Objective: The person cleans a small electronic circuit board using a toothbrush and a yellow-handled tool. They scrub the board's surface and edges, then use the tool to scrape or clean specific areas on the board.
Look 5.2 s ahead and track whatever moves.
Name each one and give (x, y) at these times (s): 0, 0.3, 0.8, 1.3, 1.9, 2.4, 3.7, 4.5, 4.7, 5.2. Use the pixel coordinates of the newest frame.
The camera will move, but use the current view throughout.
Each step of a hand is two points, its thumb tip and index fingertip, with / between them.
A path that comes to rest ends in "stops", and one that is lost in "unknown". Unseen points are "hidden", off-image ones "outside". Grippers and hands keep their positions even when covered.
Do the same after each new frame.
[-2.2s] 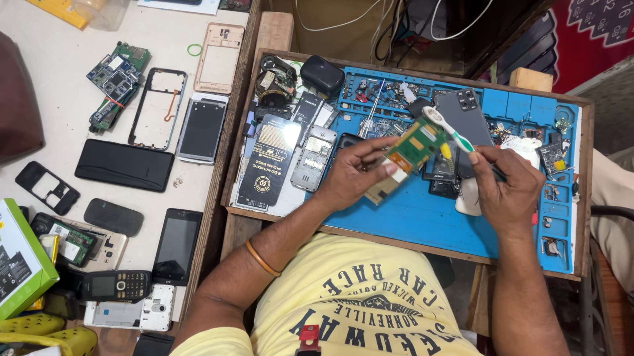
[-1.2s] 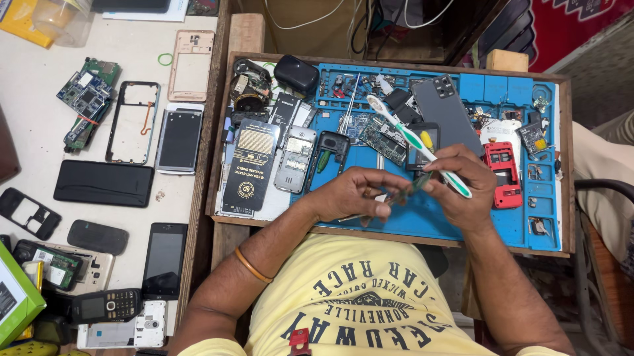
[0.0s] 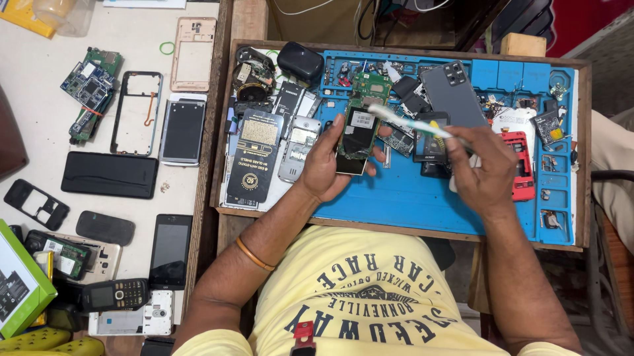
green circuit board with attached display: (362, 121) (375, 133) (374, 137) (374, 136) (365, 126) (378, 133) (363, 119) (367, 127) (377, 134) (374, 134)
white and green toothbrush: (441, 133) (447, 129) (446, 130) (450, 134) (455, 128) (424, 139) (407, 153) (427, 137) (426, 136) (431, 138)
left hand: (336, 116)/(374, 111) (353, 126)/(389, 124) (352, 131)/(386, 133) (350, 130)/(385, 131) (340, 120)/(377, 117) (359, 134)/(386, 119) (340, 127)/(371, 113) (342, 130)/(375, 122) (353, 134)/(383, 128) (349, 129)/(382, 129)
right hand: (450, 139)/(449, 130) (454, 135)/(455, 129) (448, 138)/(445, 124) (457, 138)/(453, 127) (461, 130)/(462, 123) (429, 143)/(428, 133) (414, 160)/(413, 147) (430, 141)/(430, 132) (431, 141)/(431, 131) (436, 144)/(435, 134)

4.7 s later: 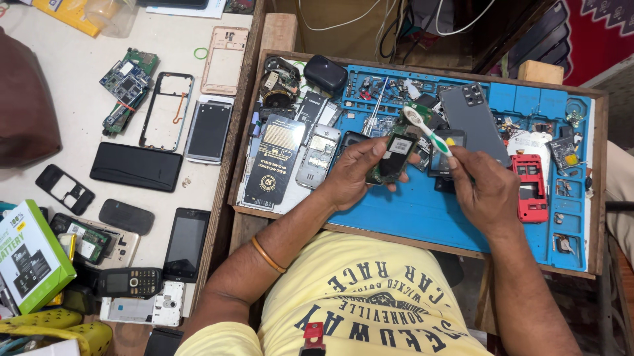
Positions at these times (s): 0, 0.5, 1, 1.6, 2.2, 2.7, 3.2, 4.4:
green circuit board with attached display: (400, 145) (397, 146) (389, 138) (386, 138) (394, 143) (399, 147) (405, 153) (396, 144)
white and green toothbrush: (448, 151) (453, 154) (461, 153) (456, 157) (460, 152) (460, 157) (456, 154) (439, 163)
left hand: (378, 144)/(406, 141) (374, 139)/(405, 142) (364, 132)/(398, 133) (363, 129)/(397, 134) (372, 137)/(401, 142) (375, 141)/(407, 143) (383, 150)/(410, 150) (377, 152)/(401, 146)
right hand: (452, 157)/(454, 147) (457, 160)/(457, 150) (464, 157)/(463, 148) (459, 161)/(460, 152) (460, 154)/(466, 147) (464, 161)/(464, 155) (457, 160)/(460, 152) (442, 172)/(445, 163)

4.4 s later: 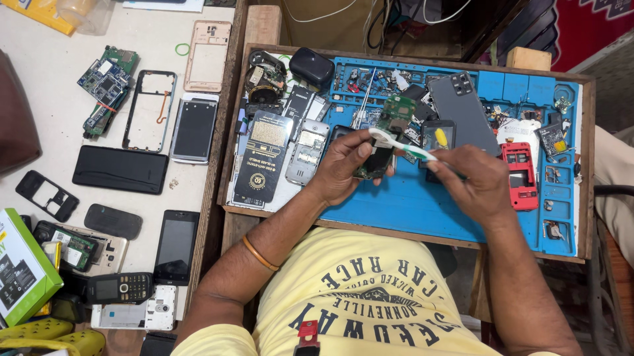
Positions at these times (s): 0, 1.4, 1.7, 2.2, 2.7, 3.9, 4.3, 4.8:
green circuit board with attached display: (385, 138) (382, 132) (376, 127) (386, 139) (387, 139) (384, 132) (380, 130) (382, 134)
white and green toothbrush: (429, 156) (438, 145) (457, 142) (457, 142) (458, 143) (444, 149) (484, 135) (600, 164)
left hand: (366, 147)/(390, 140) (356, 131)/(388, 124) (351, 126)/(383, 122) (361, 132)/(393, 138) (361, 133)/(394, 140) (360, 130)/(389, 131) (358, 126)/(384, 126) (360, 134)/(389, 131)
right hand: (432, 165)/(435, 155) (442, 152)/(445, 146) (459, 148)/(458, 142) (456, 148)/(462, 144) (459, 147)/(461, 142) (441, 155)/(449, 143) (490, 150)/(500, 145) (608, 170)/(583, 168)

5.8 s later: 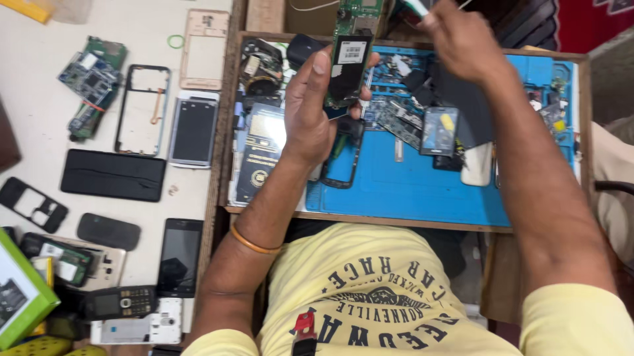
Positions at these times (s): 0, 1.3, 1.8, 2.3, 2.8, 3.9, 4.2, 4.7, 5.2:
green circuit board with attached display: (352, 51) (372, 81) (389, 96) (387, 94) (383, 91) (408, 116) (398, 99) (388, 93) (392, 97)
white and green toothbrush: (420, 9) (456, 88) (445, 96) (467, 84) (446, 90) (480, 99) (462, 97) (473, 90) (478, 84)
left hand: (315, 62)/(352, 50) (344, 76)/(384, 75) (360, 86)/(395, 89) (361, 90)/(394, 93) (356, 86)/(387, 89) (389, 108)/(406, 125) (372, 91)/(403, 96) (362, 86)/(397, 89) (366, 88)/(399, 90)
right hand: (426, 16)/(427, 20) (459, 98)/(460, 74) (452, 104)/(454, 80) (463, 95)/(465, 73) (454, 101)/(456, 78) (479, 106)/(471, 95) (472, 100)/(460, 87) (475, 98)/(472, 84) (479, 93)/(483, 75)

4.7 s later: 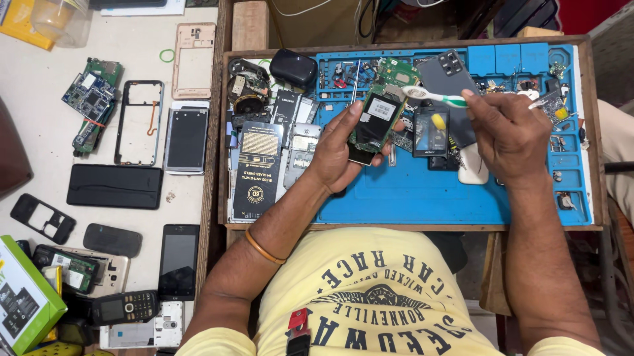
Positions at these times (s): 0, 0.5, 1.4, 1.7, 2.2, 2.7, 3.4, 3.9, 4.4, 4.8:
green circuit board with attached display: (381, 110) (386, 113) (375, 100) (362, 91) (360, 92) (374, 100) (376, 104) (376, 104) (366, 103) (374, 103)
white and green toothbrush: (468, 102) (471, 97) (458, 100) (443, 113) (437, 132) (412, 143) (407, 144) (420, 140) (451, 125) (419, 136)
left hand: (355, 104)/(390, 105) (358, 106)/(393, 106) (345, 106)/(375, 93) (342, 104)/(360, 83) (332, 104)/(361, 90) (345, 109)/(370, 94) (350, 114)/(371, 94) (351, 116)/(369, 96) (340, 109)/(361, 93) (357, 118)/(367, 94)
right hand: (471, 109)/(465, 97) (473, 104)/(476, 87) (456, 114)/(456, 97) (447, 124)/(443, 107) (443, 136)/(436, 120) (419, 152)/(410, 139) (422, 144)/(404, 144) (427, 142)/(417, 141) (452, 132)/(448, 120) (427, 137)/(418, 131)

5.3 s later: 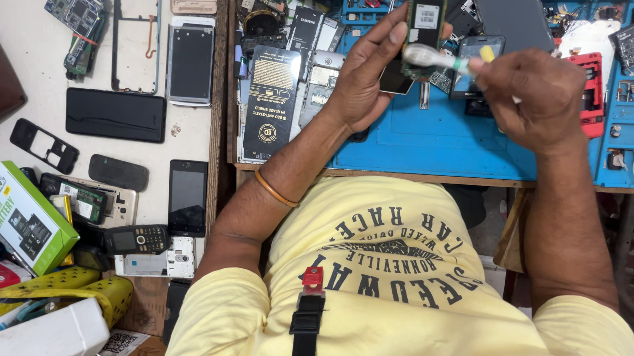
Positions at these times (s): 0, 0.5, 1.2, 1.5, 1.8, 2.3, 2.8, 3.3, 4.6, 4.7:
green circuit board with attached display: (426, 18) (436, 47) (443, 72) (436, 49) (427, 39) (468, 43) (465, 47) (438, 44) (446, 47) (447, 46)
white and green toothbrush: (474, 67) (478, 63) (499, 54) (568, 34) (509, 65) (507, 65) (499, 49) stops
left hand: (396, 37)/(421, 8) (405, 42)/(436, 41) (417, 62)/(443, 65) (404, 48)/(436, 36) (401, 46)/(423, 31) (398, 48)/(431, 30) (421, 65)/(433, 50) (408, 58)/(410, 40) (417, 70)/(400, 11) (422, 69)/(416, 24)
right hand: (481, 72)/(473, 63) (492, 74)/(479, 67) (516, 68)/(484, 60) (552, 44)/(548, 26) (475, 77)/(497, 43) (484, 64)/(490, 67) (476, 72)/(472, 81) (478, 72)/(468, 53) (461, 69)/(465, 63) (461, 70)/(466, 62)

